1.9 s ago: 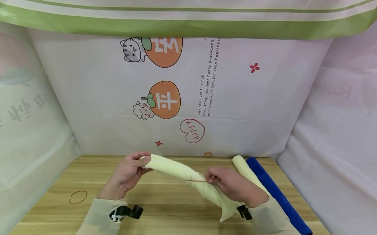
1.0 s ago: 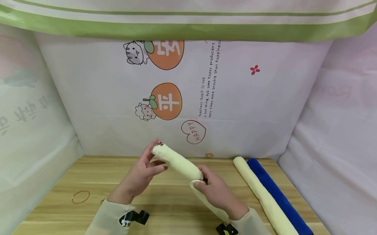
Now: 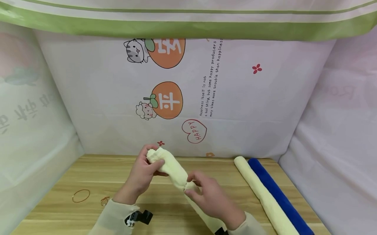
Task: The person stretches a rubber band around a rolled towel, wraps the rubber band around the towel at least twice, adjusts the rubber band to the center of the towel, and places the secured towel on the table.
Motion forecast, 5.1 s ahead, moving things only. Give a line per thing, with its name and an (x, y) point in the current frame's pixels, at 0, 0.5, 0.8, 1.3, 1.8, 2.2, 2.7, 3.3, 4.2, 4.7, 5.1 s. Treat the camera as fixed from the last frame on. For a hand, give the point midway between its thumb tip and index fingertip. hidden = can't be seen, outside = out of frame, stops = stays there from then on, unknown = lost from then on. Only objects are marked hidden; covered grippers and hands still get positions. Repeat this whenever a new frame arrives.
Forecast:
rolled pale yellow towel: (188, 187) (188, 192) (186, 194) (186, 193) (188, 193) (191, 191) (193, 193) (194, 183) (179, 166) (181, 163) (170, 161)
red rubber band: (186, 187) (184, 191) (184, 196) (185, 195) (188, 195) (193, 194) (193, 193) (194, 183) (178, 165) (182, 162) (171, 161)
left hand: (166, 155) (161, 157) (164, 160) (159, 159) (157, 159) (157, 159) (160, 159) (154, 158) (138, 159) (131, 157) (122, 162)
right hand: (188, 187) (188, 188) (192, 194) (197, 195) (202, 197) (206, 197) (198, 187) (208, 187) (221, 165) (228, 158) (214, 161)

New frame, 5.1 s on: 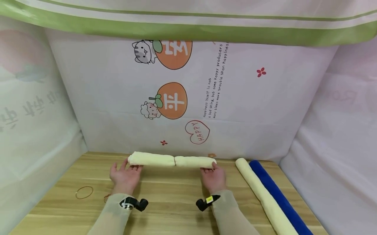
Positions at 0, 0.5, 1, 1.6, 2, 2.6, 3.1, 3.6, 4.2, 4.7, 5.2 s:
rolled pale yellow towel: (173, 161) (166, 156) stops
rolled pale yellow towel: (266, 198) (266, 198) (266, 198) (266, 198) (266, 198) (266, 198) (260, 195) (255, 197) (245, 199) (238, 197) (234, 197)
red rubber band: (175, 161) (167, 156) stops
left hand: (125, 160) (124, 158) (124, 159) (128, 159) (143, 153) (162, 170) (162, 183) (164, 185) (166, 187) (164, 188) (110, 198)
right hand: (216, 162) (206, 156) (200, 158) (205, 161) (221, 165) (231, 166) (252, 179) (249, 185) (233, 185) (227, 182) (227, 182)

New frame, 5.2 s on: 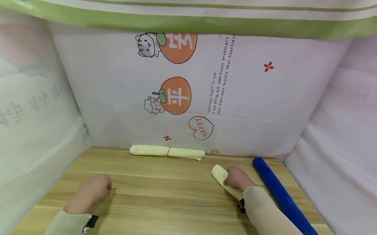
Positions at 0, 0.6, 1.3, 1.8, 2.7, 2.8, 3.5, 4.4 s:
red rubber band: (113, 191) (114, 190) (133, 176) (132, 161) (138, 165) (140, 165) (142, 165) (162, 171)
left hand: (114, 193) (115, 193) (132, 174) (130, 163) (140, 170) (143, 168) (151, 164) (171, 174)

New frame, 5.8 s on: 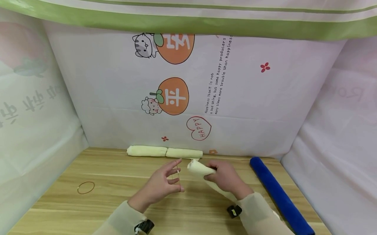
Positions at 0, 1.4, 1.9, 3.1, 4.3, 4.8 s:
rolled pale yellow towel: (227, 193) (220, 187) (211, 185) (210, 194) (203, 176) (200, 175)
red rubber band: (178, 174) (188, 177) (187, 177) (177, 168) (192, 174) (190, 175)
left hand: (188, 173) (198, 180) (194, 177) (170, 157) (200, 173) (195, 175)
right hand: (207, 175) (194, 175) (190, 175) (199, 174) (194, 176) (194, 175)

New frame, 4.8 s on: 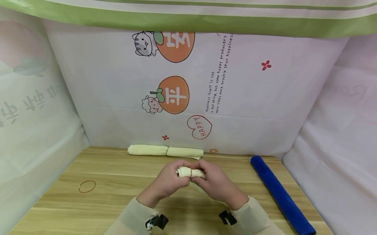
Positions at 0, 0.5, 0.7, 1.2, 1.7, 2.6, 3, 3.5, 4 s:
rolled pale yellow towel: (200, 174) (217, 188) (217, 187) (213, 193) (211, 193) (205, 198) stops
left hand: (196, 174) (189, 164) (187, 165) (189, 175) (189, 173) (192, 175) (190, 175) (186, 174) (182, 172)
right hand: (194, 175) (195, 177) (197, 180) (195, 181) (191, 172) (193, 175) (195, 175) (202, 176) (209, 179)

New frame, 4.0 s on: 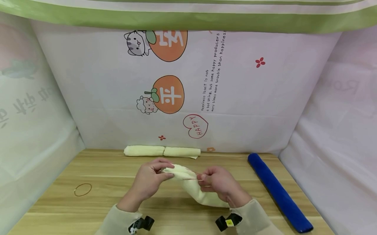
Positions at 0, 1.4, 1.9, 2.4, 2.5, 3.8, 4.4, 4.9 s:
rolled pale yellow towel: (200, 195) (199, 186) (200, 180) (194, 174) (193, 173) (189, 173) (191, 175) (193, 171)
red rubber band: (191, 180) (180, 175) (183, 175) (184, 173) (184, 173) (193, 176) (199, 176) (198, 171)
left hand: (178, 172) (183, 167) (182, 165) (184, 165) (185, 165) (170, 167) (166, 166) (171, 158)
right hand: (205, 178) (189, 172) (186, 174) (187, 170) (188, 170) (202, 174) (207, 175) (192, 172)

